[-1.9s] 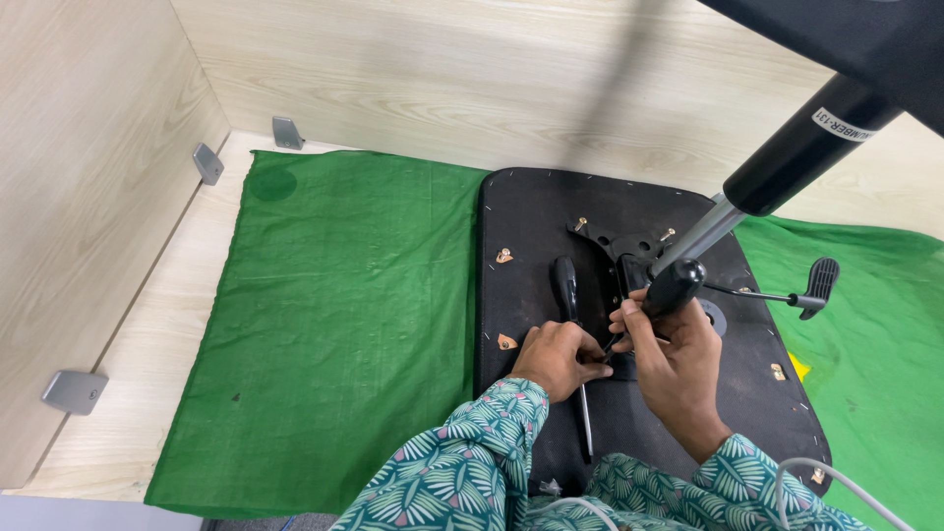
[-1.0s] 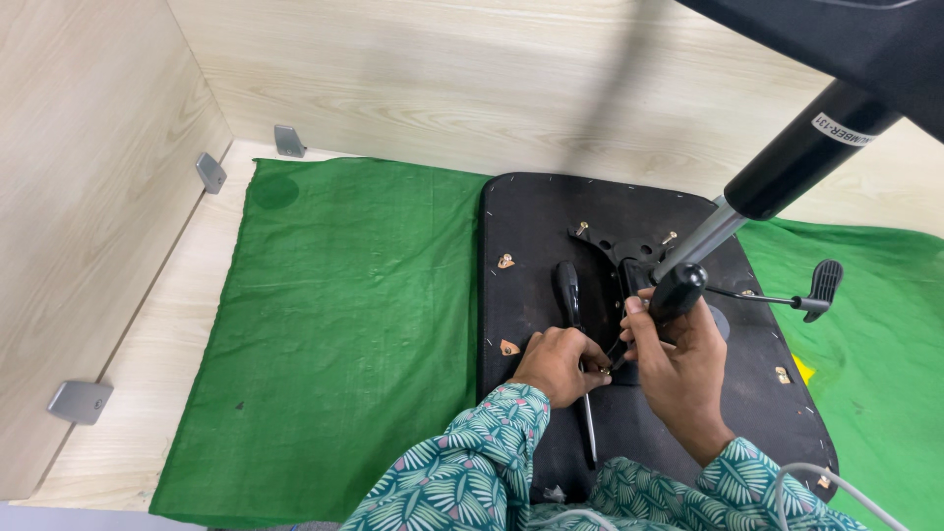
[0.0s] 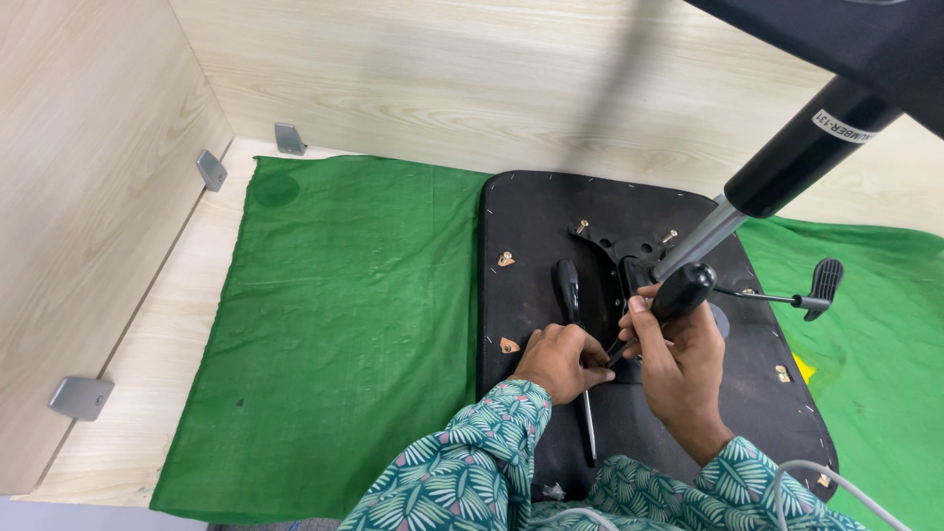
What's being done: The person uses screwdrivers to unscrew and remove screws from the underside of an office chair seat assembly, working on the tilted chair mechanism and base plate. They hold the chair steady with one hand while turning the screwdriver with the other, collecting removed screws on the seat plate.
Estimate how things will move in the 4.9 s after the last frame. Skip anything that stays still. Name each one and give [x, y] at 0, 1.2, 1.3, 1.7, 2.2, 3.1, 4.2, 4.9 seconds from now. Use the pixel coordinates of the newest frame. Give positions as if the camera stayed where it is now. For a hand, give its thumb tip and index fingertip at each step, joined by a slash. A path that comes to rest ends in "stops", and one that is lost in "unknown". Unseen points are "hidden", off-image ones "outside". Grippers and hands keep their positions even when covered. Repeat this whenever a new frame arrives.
short black-handled screwdriver: [668, 304] [664, 304] [662, 302] [662, 307] [665, 312] [665, 320] [673, 325] [674, 323]
right hand: [637, 306]/[642, 296] [634, 312]/[634, 298] [631, 313]/[631, 299] [631, 314]/[634, 300] [640, 318]/[641, 307] [640, 330]/[639, 309] [653, 333]/[652, 310] [654, 333]/[654, 309]

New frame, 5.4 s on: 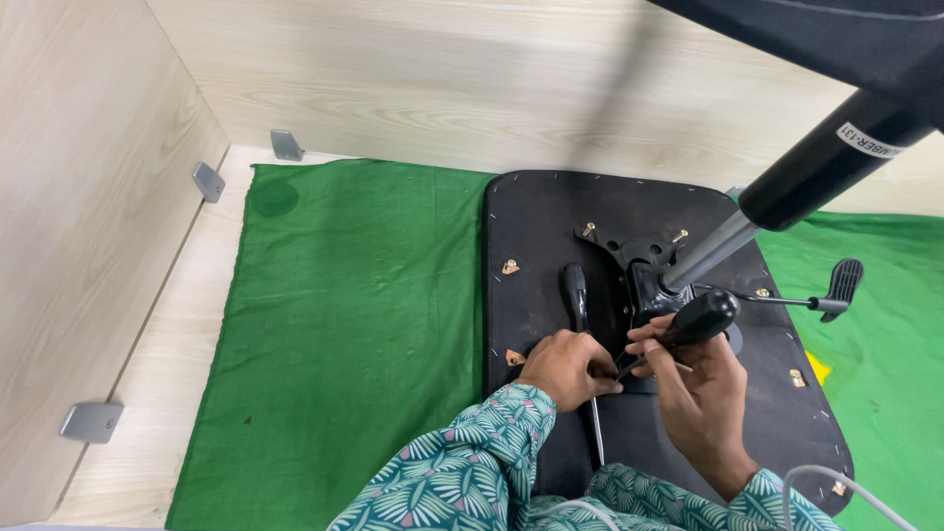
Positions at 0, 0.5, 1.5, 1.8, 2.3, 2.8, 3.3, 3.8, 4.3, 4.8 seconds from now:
short black-handled screwdriver: [681, 330] [682, 342] [684, 338] [682, 326] [618, 227] [565, 206] [555, 202] [553, 203] [551, 202] [553, 193]
left hand: [617, 390]/[612, 378] [613, 393]/[611, 379] [613, 388]/[607, 379] [614, 391]/[608, 377] [530, 270]/[525, 254] [516, 264]/[513, 259] stops
right hand: [654, 343]/[656, 325] [636, 341]/[651, 340] [636, 340]/[650, 321] [630, 326]/[654, 318] [582, 216]/[600, 212] [530, 205]/[544, 204] [522, 208]/[537, 200] [531, 211]/[534, 196] [531, 212]/[531, 197] [524, 202]/[537, 201]

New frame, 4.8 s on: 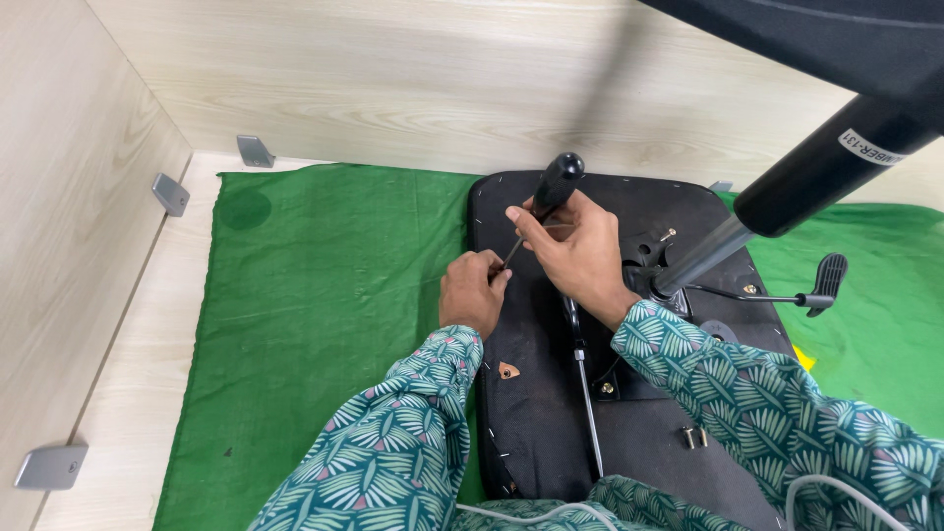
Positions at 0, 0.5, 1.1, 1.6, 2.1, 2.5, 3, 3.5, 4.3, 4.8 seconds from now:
short black-handled screwdriver: [544, 202] [540, 199] [540, 200] [535, 200] [535, 213] [532, 195] [522, 192] [559, 185] [605, 303] [619, 258]
left hand: [507, 271]/[500, 271] [507, 273]/[500, 273] [507, 272]/[500, 271] [507, 272]/[500, 272] [507, 273]/[499, 272] [508, 274]/[498, 274] [509, 273]/[498, 272] [507, 276]/[497, 272] [495, 383]/[502, 356] [515, 301]/[504, 268]
right hand: [514, 213]/[527, 210] [515, 219]/[519, 207] [511, 221]/[523, 208] [514, 228]/[525, 212] [499, 231]/[527, 220] [505, 218]/[522, 206] [510, 222]/[521, 213] [534, 202]/[549, 200] [581, 321]/[582, 296] [596, 267]/[605, 245]

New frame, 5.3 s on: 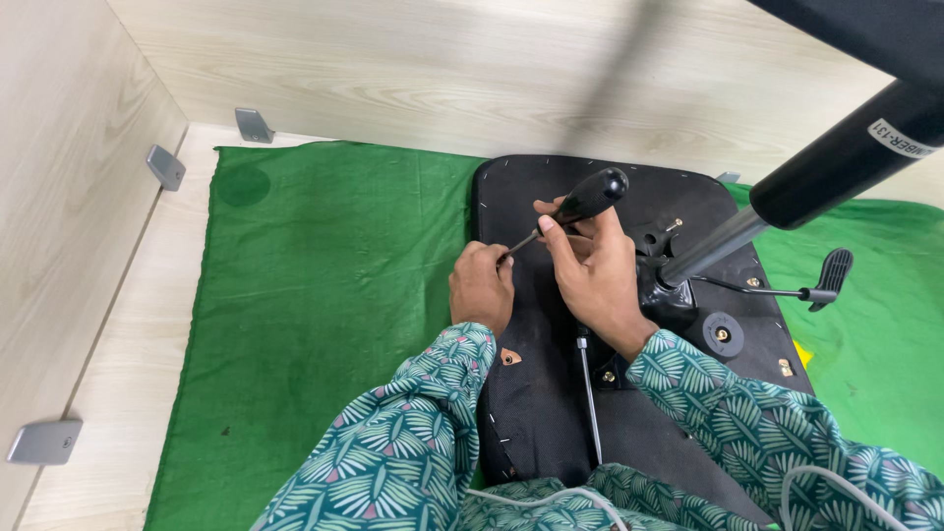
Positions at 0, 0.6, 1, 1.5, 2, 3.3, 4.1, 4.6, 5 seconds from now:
short black-handled screwdriver: [571, 208] [569, 202] [575, 196] [547, 291] [546, 289] [555, 298] stops
long black-handled screwdriver: [581, 336] [581, 336] [581, 336] [581, 336] [586, 337] [572, 181] [577, 170] [575, 170] [569, 164]
right hand: [548, 223]/[560, 203] [545, 215]/[557, 194] [549, 208]/[570, 199] [538, 291]/[563, 260] [535, 280]/[570, 264] [576, 152]/[626, 78] [590, 152]/[637, 87] [580, 157]/[618, 101] [562, 165]/[592, 114]

